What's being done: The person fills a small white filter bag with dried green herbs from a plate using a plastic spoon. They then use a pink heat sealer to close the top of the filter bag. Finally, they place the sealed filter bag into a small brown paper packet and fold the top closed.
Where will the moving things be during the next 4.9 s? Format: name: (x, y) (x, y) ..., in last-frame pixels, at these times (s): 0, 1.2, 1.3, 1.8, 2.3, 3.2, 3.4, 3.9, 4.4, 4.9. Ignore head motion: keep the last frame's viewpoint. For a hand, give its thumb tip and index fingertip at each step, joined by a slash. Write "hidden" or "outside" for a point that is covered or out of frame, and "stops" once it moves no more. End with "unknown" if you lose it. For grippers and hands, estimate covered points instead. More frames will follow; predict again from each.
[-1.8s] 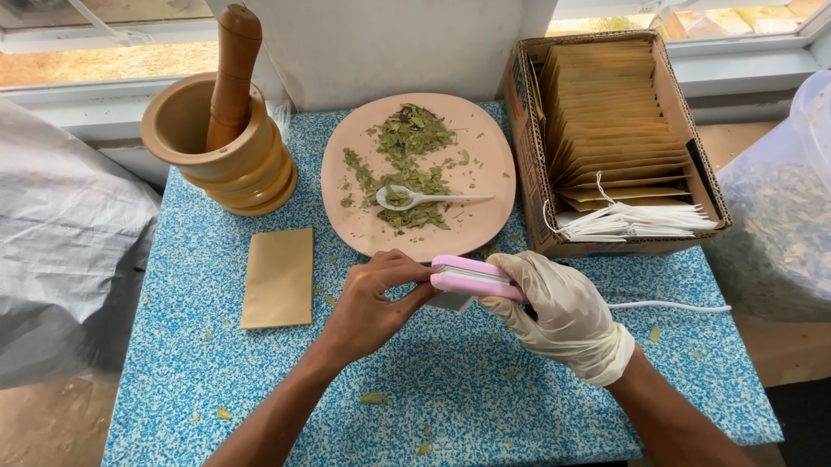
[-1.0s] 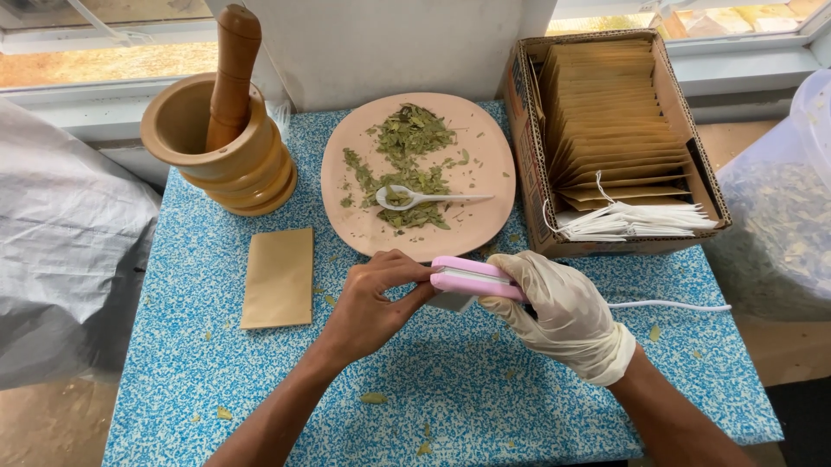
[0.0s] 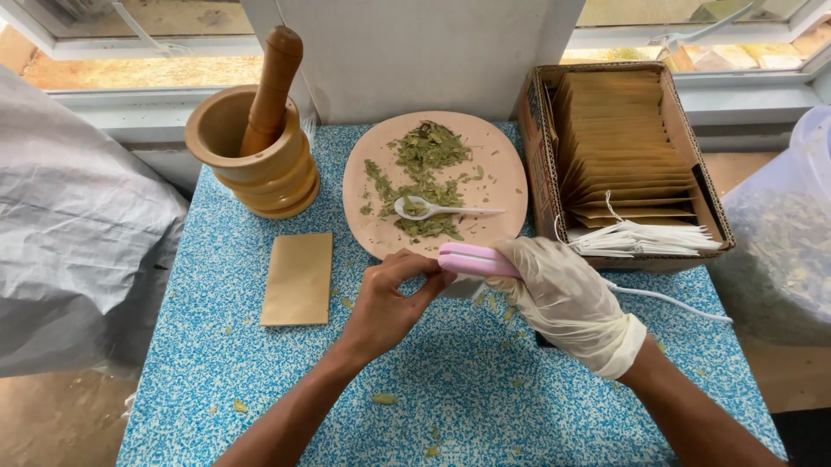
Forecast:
pink heat sealer: (503, 266) (512, 286) stops
left hand: (446, 277)/(452, 267) (453, 289)/(459, 277) (453, 290)/(459, 277) (452, 289)/(457, 277) (456, 286)/(461, 275) (455, 288)/(459, 281) (458, 293)/(457, 272) (458, 288)/(464, 275) stops
right hand: (493, 282)/(496, 253) (500, 293)/(497, 268) stops

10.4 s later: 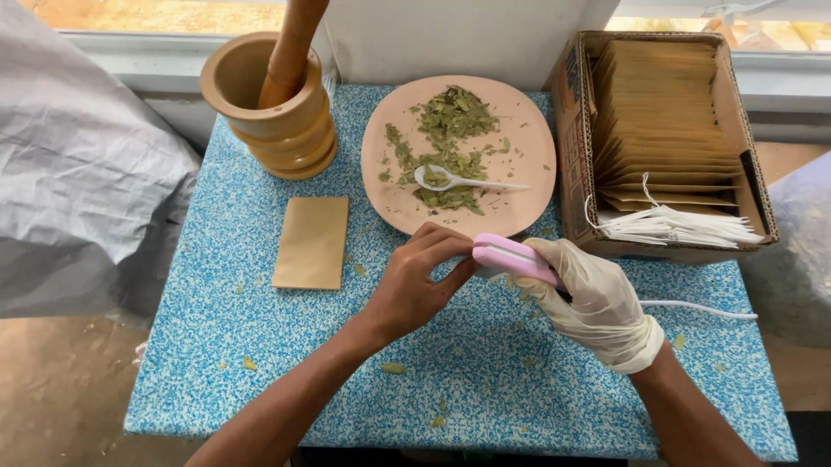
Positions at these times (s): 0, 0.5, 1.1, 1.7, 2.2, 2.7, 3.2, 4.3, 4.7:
pink heat sealer: (535, 266) (537, 268) (537, 268) (536, 265) (524, 233) (517, 236) (525, 246) (663, 276) (682, 315)
small white filter bag: (486, 270) (487, 270) (486, 270) (486, 270) (477, 239) (471, 245) (479, 257) (475, 235) (475, 230)
left hand: (478, 260)/(482, 253) (478, 260)/(482, 254) (477, 261)/(484, 255) (477, 260)/(485, 250) (466, 224)/(473, 216) (459, 232)/(468, 220) (466, 247)/(475, 235) (457, 245)/(460, 226) (455, 241)/(457, 224)
right hand: (519, 275)/(523, 244) (516, 275)/(524, 245) (520, 273)/(525, 247) (521, 274)/(525, 246) (511, 244)/(521, 218) (503, 247)/(513, 226) (512, 258)/(519, 230) (625, 299)/(584, 257) (657, 337)/(672, 274)

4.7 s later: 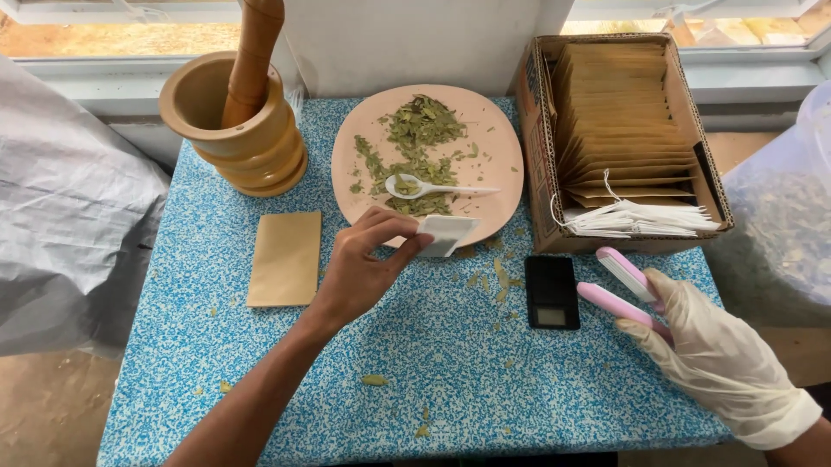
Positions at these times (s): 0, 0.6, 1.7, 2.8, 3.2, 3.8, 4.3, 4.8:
small white filter bag: (443, 235) (441, 235) (447, 254) (426, 243) (315, 190) (270, 186) stops
left hand: (424, 247)/(425, 230) (426, 246)/(425, 230) (443, 273)/(435, 200) (431, 264)/(437, 256) (324, 201)/(327, 202) (283, 191)/(284, 189) stops
right hand: (627, 327)/(636, 264) (615, 331)/(649, 264) (451, 259)/(453, 244) (430, 254)/(429, 226) (391, 254)/(392, 232) (315, 225)/(321, 209) (307, 226)/(323, 207) (313, 220)/(329, 208)

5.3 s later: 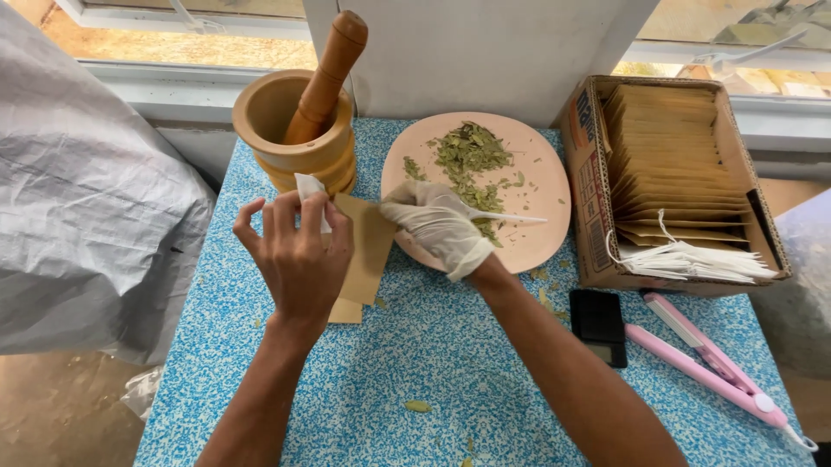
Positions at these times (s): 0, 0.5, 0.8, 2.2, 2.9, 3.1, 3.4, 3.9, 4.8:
small white filter bag: (313, 200) (414, 243) (431, 259) (325, 212) (403, 243) (428, 262) (433, 266) (454, 281) (451, 289)
brown paper packet: (357, 249) (497, 293) (505, 315) (346, 282) (492, 311) (508, 321) (512, 331) (499, 329) (491, 280)
left hand: (322, 204)/(327, 201) (416, 260)/(422, 260) (437, 276)/(441, 275) (338, 212)/(338, 211) (409, 259)/(410, 257) (429, 275)/(434, 272) (456, 289)/(446, 275) (464, 300)/(469, 292) (471, 296)/(462, 284)
right hand: (377, 208)/(381, 200) (503, 231)/(504, 220) (496, 262)/(503, 246) (344, 222)/(345, 223) (488, 241)/(488, 238) (497, 254)/(497, 255) (492, 272)/(496, 269) (484, 291)/(484, 287) (479, 301)/(482, 278)

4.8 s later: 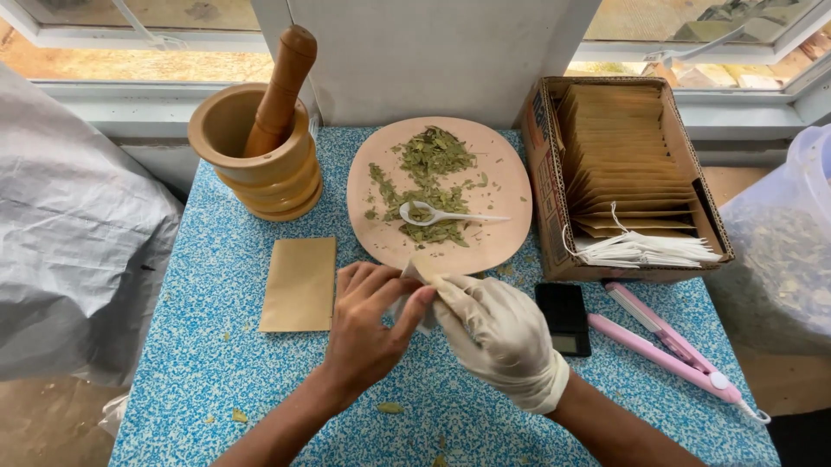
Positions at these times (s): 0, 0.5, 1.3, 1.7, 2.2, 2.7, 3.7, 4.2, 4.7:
small white filter bag: (413, 291) (414, 308) (411, 312) (411, 316) (416, 317) (416, 318) (415, 321) (415, 320) (385, 281)
brown paper packet: (427, 280) (434, 295) (426, 297) (430, 302) (430, 301) (430, 303) (430, 303) (429, 301) (448, 279)
left hand: (431, 296)/(425, 286) (427, 298)/(427, 298) (427, 297)/(427, 294) (429, 304)/(428, 301) (427, 304)/(433, 301) (427, 305)/(430, 308) (420, 301)/(429, 310) (422, 300)/(425, 311) (382, 269)/(392, 283)
right hand: (437, 301)/(437, 278) (432, 308)/(428, 287) (431, 311)/(421, 282) (437, 307)/(423, 281) (441, 306)/(428, 292) (439, 307)/(429, 298) (436, 310)/(425, 298) (434, 313)/(422, 300) (482, 265)/(479, 265)

